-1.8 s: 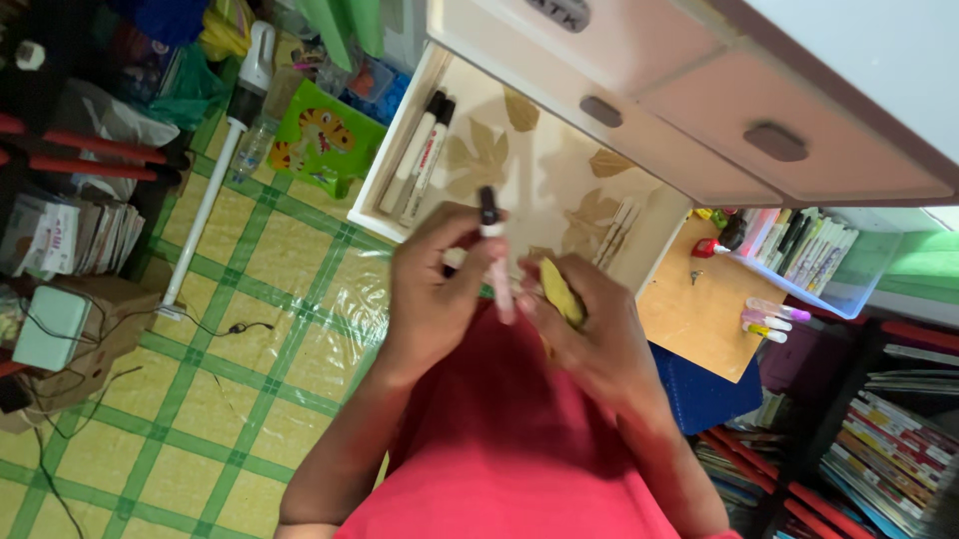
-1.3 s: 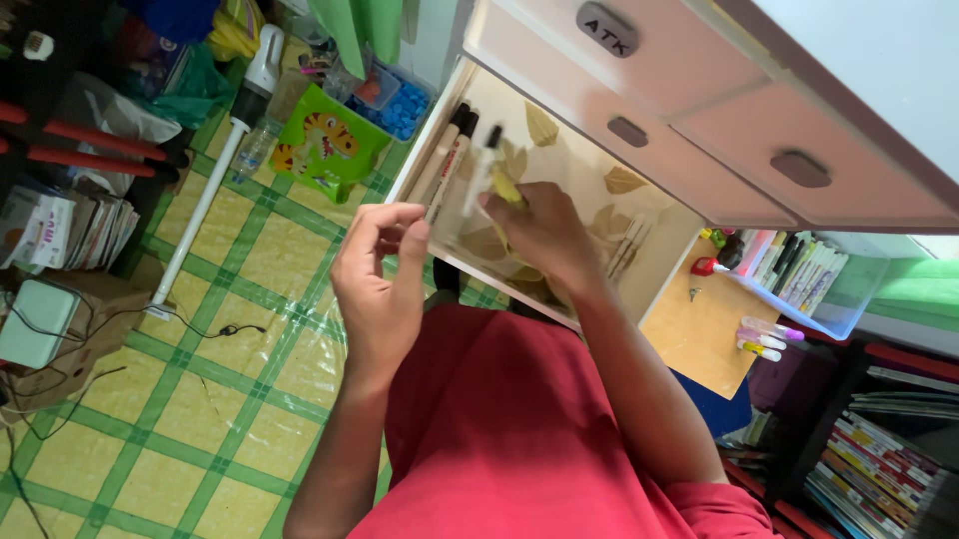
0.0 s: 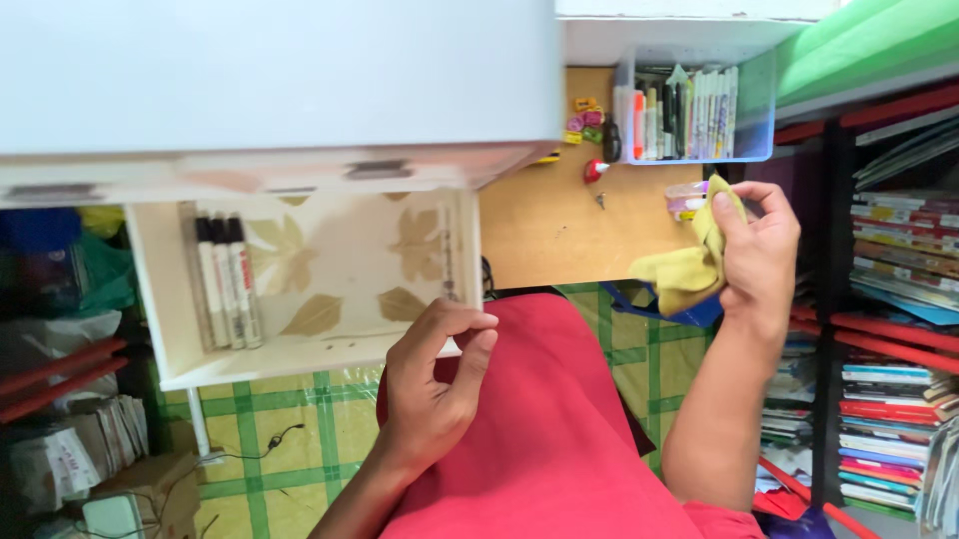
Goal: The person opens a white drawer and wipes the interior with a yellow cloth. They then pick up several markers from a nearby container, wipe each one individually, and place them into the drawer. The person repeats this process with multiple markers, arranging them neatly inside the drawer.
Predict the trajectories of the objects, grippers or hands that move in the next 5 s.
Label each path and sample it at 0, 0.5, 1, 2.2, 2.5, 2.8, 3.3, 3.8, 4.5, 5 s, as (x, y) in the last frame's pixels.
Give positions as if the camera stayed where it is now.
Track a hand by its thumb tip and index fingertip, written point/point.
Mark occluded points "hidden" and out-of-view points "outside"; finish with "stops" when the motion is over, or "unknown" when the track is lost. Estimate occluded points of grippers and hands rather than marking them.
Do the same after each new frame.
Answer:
yellow cloth: (694, 262) (672, 167) (671, 146) (509, 311) (526, 287) (584, 284) (642, 250) (701, 146) (672, 123) (702, 116)
marker with gold cap: hidden hidden hidden (505, 335) (399, 293) (384, 269) (341, 273) (343, 280) (337, 283) (332, 284)
marker with yellow cap: (650, 123) (650, 123) (650, 123) (650, 123) (650, 123) (650, 123) (650, 123) (650, 123) (650, 123) (670, 117)
left hand: (491, 334)/(486, 325) (637, 261)/(632, 252) (638, 248)/(631, 240) (495, 327)/(527, 340) (399, 318)/(385, 307) (389, 277)/(367, 278) (359, 278)/(335, 285) (375, 266)/(333, 273) (474, 271)/(446, 274) (587, 260)/(563, 248)
right hand: (719, 196)/(727, 189) (660, 103)/(664, 83) (649, 99)/(658, 74) (507, 312)/(501, 283) (544, 245)/(535, 237) (604, 246)/(597, 239) (651, 213)/(646, 212) (694, 117)/(692, 103) (652, 100)/(647, 89) (681, 86)/(685, 72)

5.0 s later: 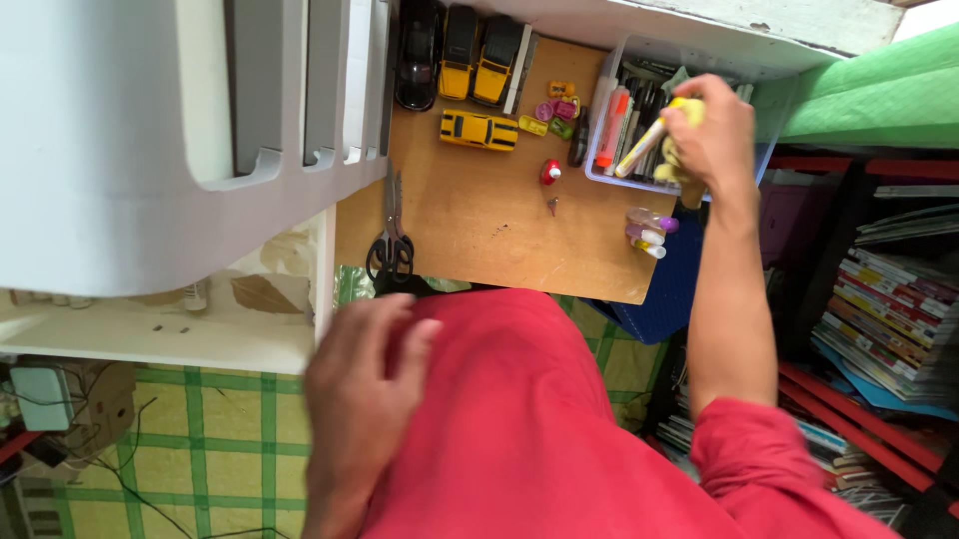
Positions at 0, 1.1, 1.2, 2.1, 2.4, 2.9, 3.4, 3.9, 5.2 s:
yellow cloth: (682, 150) (278, 408) (229, 403) (275, 326) (279, 334) (238, 337) (268, 322) (267, 321) (253, 312)
marker with gold cap: (195, 295) (195, 295) (195, 295) (195, 295) (195, 295) (142, 289) (173, 266) (183, 265) (172, 264)
marker with yellow cap: (647, 141) (268, 380) (213, 397) (150, 231) (158, 233) (130, 240) (143, 236) (140, 235) (150, 243)
left hand: (429, 325)/(403, 305) (275, 461)/(251, 402) (220, 479)/(219, 411) (161, 268)/(142, 263) (154, 264)/(135, 255) (127, 268)/(102, 224) (143, 266)/(115, 245) (140, 272)/(109, 243) (147, 266)/(123, 249)
right hand: (667, 107)/(678, 91) (232, 406)/(263, 378) (183, 419)/(219, 385) (127, 284)/(177, 277) (138, 286)/(179, 272) (131, 291)/(111, 242) (152, 288)/(168, 260) (146, 279)/(185, 255) (132, 285)/(169, 272)

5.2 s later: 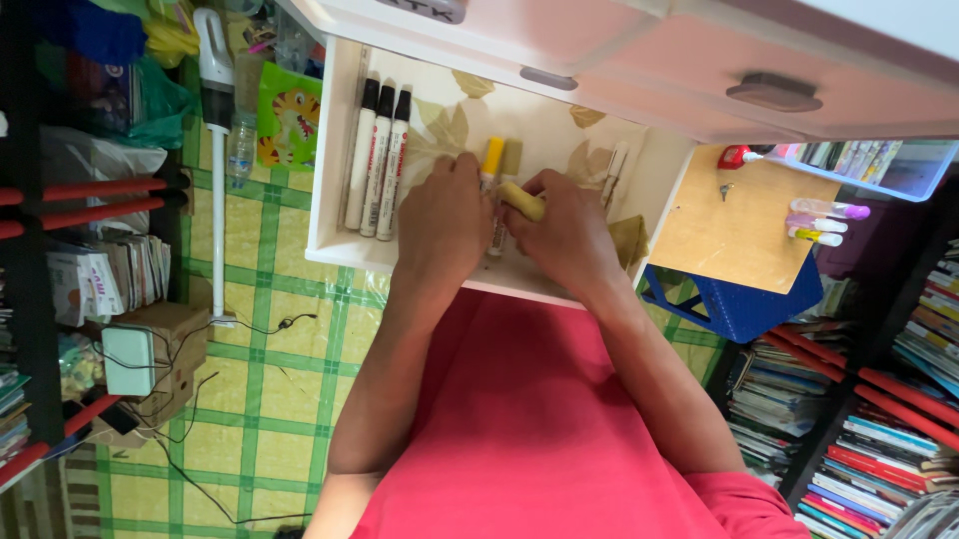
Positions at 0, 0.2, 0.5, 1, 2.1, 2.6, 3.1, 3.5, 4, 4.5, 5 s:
yellow cloth: (625, 240) (625, 240) (623, 241) (623, 242) (549, 210) (723, 319) (826, 328) outside (826, 163) (835, 162) (807, 152)
left hand: (491, 196)/(470, 179) (485, 191)/(471, 173) (494, 193)/(477, 170) (491, 192)/(479, 179) (503, 194)/(476, 175) (512, 193)/(486, 176) (552, 219)/(512, 197) (871, 290)/(880, 286) (936, 292)/(939, 282) (887, 277)/(887, 265) (881, 281)/(877, 270)
right hand: (500, 209)/(521, 202) (501, 212)/(518, 210) (500, 213)/(518, 214) (502, 211)/(522, 217) (522, 214)/(543, 222) (731, 284)/(725, 296) (847, 282)/(836, 298) outside (826, 110)/(835, 82) (845, 104)/(836, 73) (794, 114)/(814, 93)

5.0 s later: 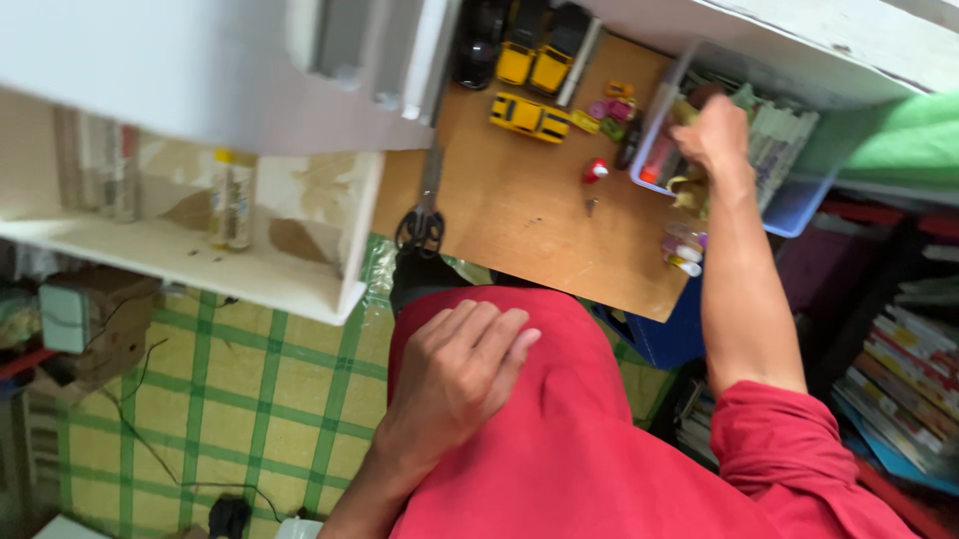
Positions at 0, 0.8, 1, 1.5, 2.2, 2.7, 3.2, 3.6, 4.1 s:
yellow cloth: (685, 168) (337, 267) (244, 212) (241, 169) (261, 250) (374, 348) (549, 362) (695, 259) (698, 162)
orange highlighter: (661, 150) (235, 314) (152, 256) (201, 217) (219, 179) (272, 196) stops
left hand: (530, 335)/(518, 322) (171, 237)/(154, 219) (161, 217)/(148, 191) (199, 204)/(168, 172) (224, 202)/(197, 172) (302, 237)/(307, 210) (456, 352)/(458, 324) (564, 332)/(569, 307) (568, 307)/(566, 283)
right hand: (669, 123)/(696, 100) (302, 282)/(321, 233) (213, 213)/(229, 170) (222, 183)/(242, 145) (259, 267)/(277, 243) (348, 326)/(377, 312) (617, 301)/(587, 351) (719, 184)/(723, 177) (706, 110)/(725, 116)

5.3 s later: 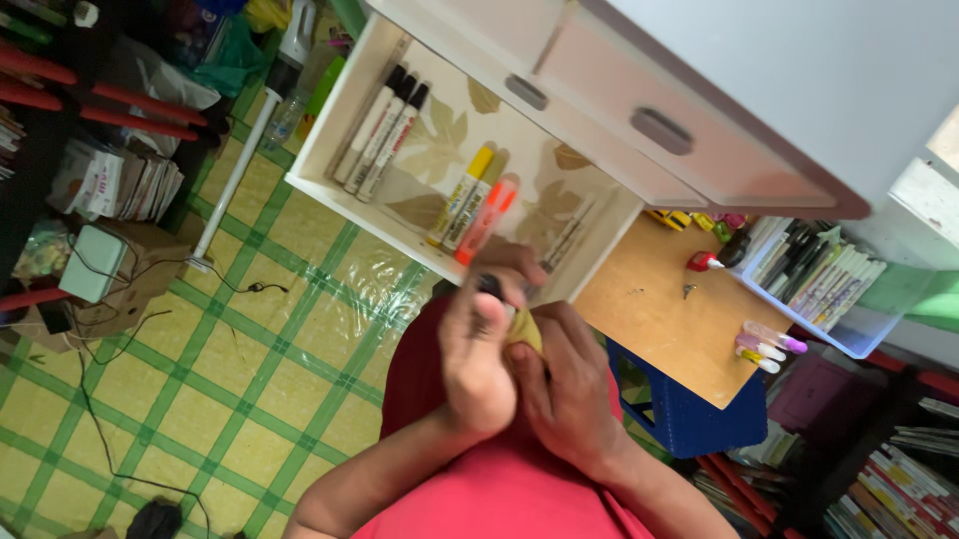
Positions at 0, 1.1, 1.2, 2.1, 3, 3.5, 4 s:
yellow cloth: (523, 332) (413, 267) (416, 255) (434, 227) (771, 328) (790, 290) (782, 277)
white marker with black cap: (496, 299) (399, 235) (420, 217) (418, 127) (400, 153) stops
left hand: (481, 303)/(516, 312) (368, 164)/(400, 177) (392, 162)/(422, 166) (300, 137)/(304, 127) (694, 308)/(701, 304) (740, 338)/(746, 334) (756, 343)/(760, 338)
right hand: (515, 343)/(518, 327) (388, 270)/(410, 236) (382, 254)/(410, 216) (394, 148)/(408, 155) (807, 289)/(815, 287) (815, 251)/(820, 213) (805, 220)/(820, 217)

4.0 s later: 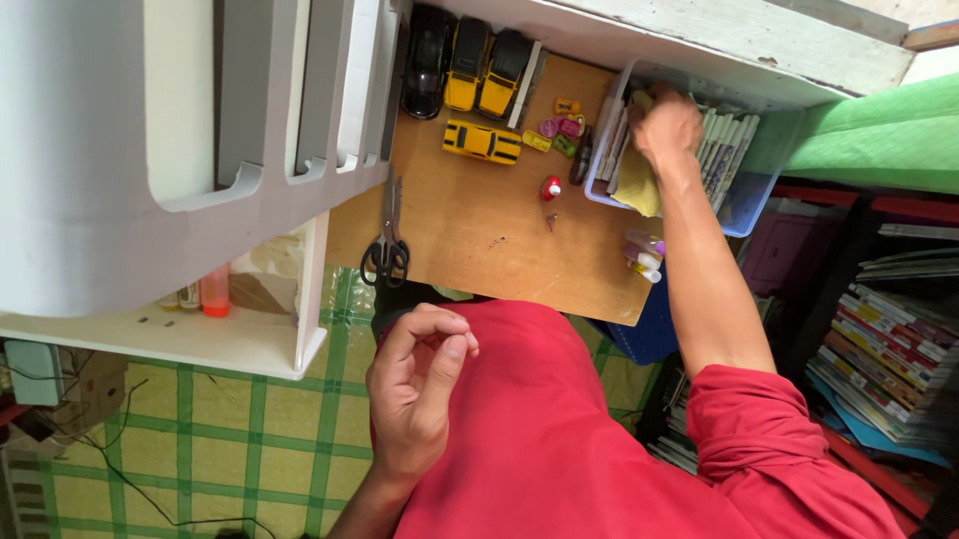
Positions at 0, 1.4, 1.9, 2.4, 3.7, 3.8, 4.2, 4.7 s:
yellow cloth: (635, 172) (325, 406) (178, 443) (52, 330) (95, 274) (82, 277) (61, 379) (630, 245)
white marker with black cap: (92, 240) (92, 240) (92, 240) hidden (95, 200) (85, 199) (93, 220) (93, 220)
white marker with black cap: hidden (315, 376) (116, 394) (37, 277) (11, 210) stops
left hand: (460, 340)/(464, 332) (257, 425)/(261, 386) outside/(39, 425) outside outside outside outside (369, 421)/(358, 412)
right hand: (633, 101)/(651, 90) (299, 409)/(306, 407) (150, 443)/(170, 465) outside/(55, 303) (33, 255)/(67, 227) (19, 260)/(56, 238) (40, 401)/(63, 343) (626, 200)/(630, 189)

